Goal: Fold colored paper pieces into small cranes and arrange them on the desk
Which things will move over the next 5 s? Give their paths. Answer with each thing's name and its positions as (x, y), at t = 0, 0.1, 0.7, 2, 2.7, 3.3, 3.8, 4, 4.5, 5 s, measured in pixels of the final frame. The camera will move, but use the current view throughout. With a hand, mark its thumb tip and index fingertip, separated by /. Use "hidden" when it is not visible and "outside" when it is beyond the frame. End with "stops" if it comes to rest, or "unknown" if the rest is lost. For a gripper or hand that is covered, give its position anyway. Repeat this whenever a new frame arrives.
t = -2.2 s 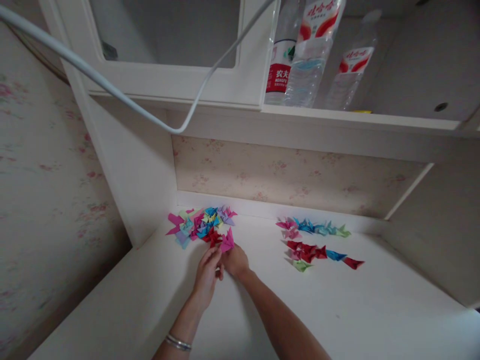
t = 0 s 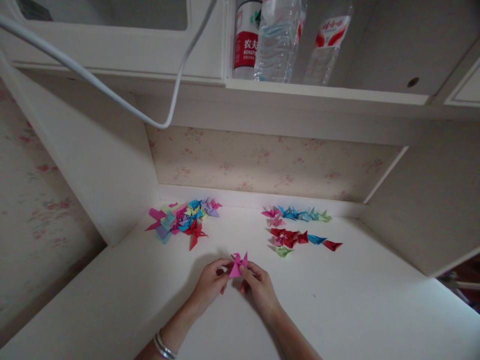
pink paper crane: (238, 265) (238, 266) (237, 267) (235, 259) (239, 263) (268, 273) (288, 219) (295, 224) stops
left hand: (237, 270)/(237, 266) (236, 271)/(237, 266) (234, 273)/(236, 264) (232, 265)/(234, 260) (234, 274)/(232, 265) (267, 266)/(268, 272) (294, 224)/(289, 226) (296, 221)/(291, 220) (295, 221)/(288, 219) (294, 222)/(285, 220)
right hand: (242, 266)/(235, 265) (242, 266)/(235, 265) (241, 267)/(234, 270) (247, 261)/(241, 261) (250, 266)/(245, 270) (285, 272)/(279, 278) (291, 262)/(285, 269) (291, 262)/(284, 269) (287, 262)/(280, 269) (286, 262)/(281, 270)

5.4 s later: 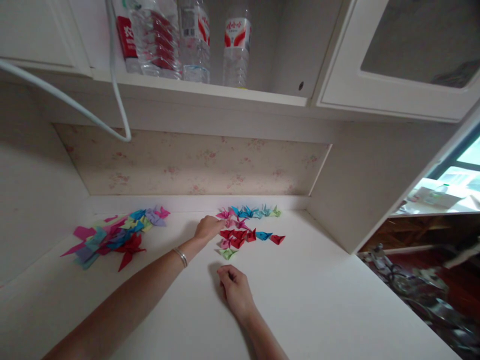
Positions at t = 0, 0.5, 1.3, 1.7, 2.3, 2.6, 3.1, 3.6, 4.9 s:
red paper crane: (131, 251) (131, 251) (131, 254) (137, 275) (163, 273) (165, 281) (163, 288) (163, 290) (168, 283)
left hand: (224, 223)/(221, 230) (144, 279)/(130, 297) (121, 272)/(117, 288) (121, 281)/(128, 262) (148, 284)/(158, 275) (154, 291)/(162, 280) (156, 297)/(164, 281) (154, 299)/(164, 281) (157, 288)/(164, 277)
right hand: (220, 268)/(217, 276) (213, 276)/(212, 284) (135, 247)/(133, 249) (142, 269)/(141, 272) (183, 272)/(186, 265) (172, 281)/(172, 271) (155, 297)/(154, 294) (155, 297)/(154, 295) (168, 283)/(164, 285)

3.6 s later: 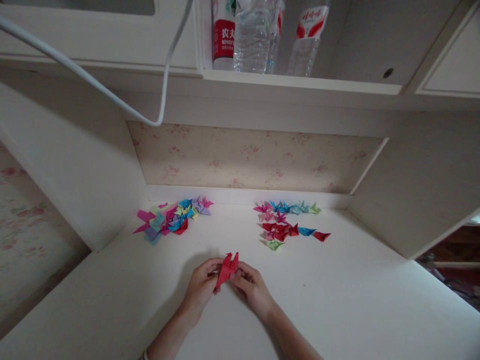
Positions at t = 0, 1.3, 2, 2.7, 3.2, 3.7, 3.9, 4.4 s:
red paper crane: (227, 269) (230, 264) (232, 267) (259, 248) (297, 212) (293, 216) stops
left hand: (225, 275)/(229, 262) (227, 267)/(227, 258) (228, 272)/(229, 265) (238, 284)/(239, 271) (238, 279)/(240, 272) (236, 272)/(238, 270) stops
right hand: (231, 273)/(226, 272) (237, 263)/(230, 265) (241, 260)/(234, 259) (268, 247)/(263, 243) (304, 210)/(301, 213) (299, 214)/(298, 217) (295, 213)/(293, 216) (294, 212)/(289, 211)

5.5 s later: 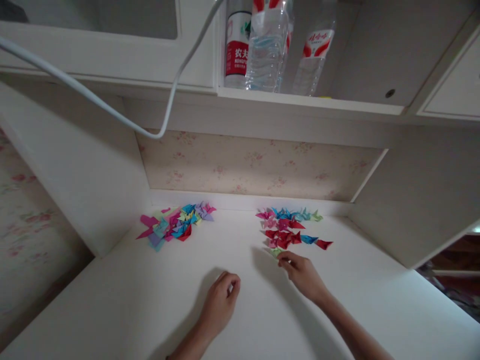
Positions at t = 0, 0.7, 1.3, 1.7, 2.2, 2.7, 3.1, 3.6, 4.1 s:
red paper crane: (185, 234) (185, 234) (187, 233) (200, 237) (242, 279) (237, 271) stops
left hand: (238, 282)/(242, 288) (219, 264)/(222, 266) (184, 240)/(185, 239) (197, 247)/(199, 248) (242, 289)/(241, 289) (228, 271)/(228, 268) stops
right hand: (281, 261)/(276, 261) (251, 298)/(246, 302) (252, 298)/(246, 303) (252, 285)/(247, 287) (248, 273)/(242, 280) (249, 272)/(241, 275) (248, 273)/(243, 279) stops

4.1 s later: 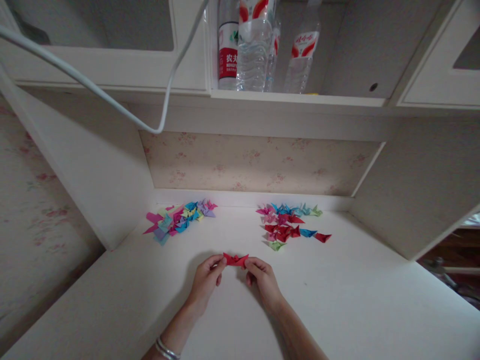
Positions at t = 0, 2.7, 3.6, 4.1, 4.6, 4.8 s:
red paper crane: (235, 261) (299, 238) (298, 241) stops
left hand: (227, 259)/(228, 257) (291, 234)/(291, 233) (224, 271)/(224, 271) (225, 272)/(226, 274) stops

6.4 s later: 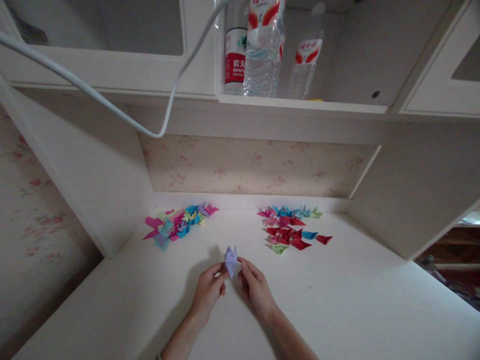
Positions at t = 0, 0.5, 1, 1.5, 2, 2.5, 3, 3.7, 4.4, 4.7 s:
lavender paper crane: (231, 261) (233, 264) (233, 265) (234, 266) (234, 266) (234, 266) (234, 266) (236, 269) (288, 233) (311, 219)
left hand: (232, 267)/(233, 264) (231, 267)/(233, 268) (232, 268)/(234, 268) (232, 270)/(234, 269) (232, 271)/(234, 269) (232, 272)/(234, 268) (233, 271)/(234, 269) (236, 272)/(237, 272) (240, 279)/(240, 281) (241, 277)/(242, 285)
right hand: (242, 263)/(233, 259) (240, 266)/(232, 270) (239, 267)/(232, 271) (242, 265)/(235, 277) (243, 264)/(236, 277) (243, 265)/(236, 278) (243, 265)/(237, 278) (247, 257)/(241, 254) (294, 228)/(293, 235) (314, 213)/(316, 219)

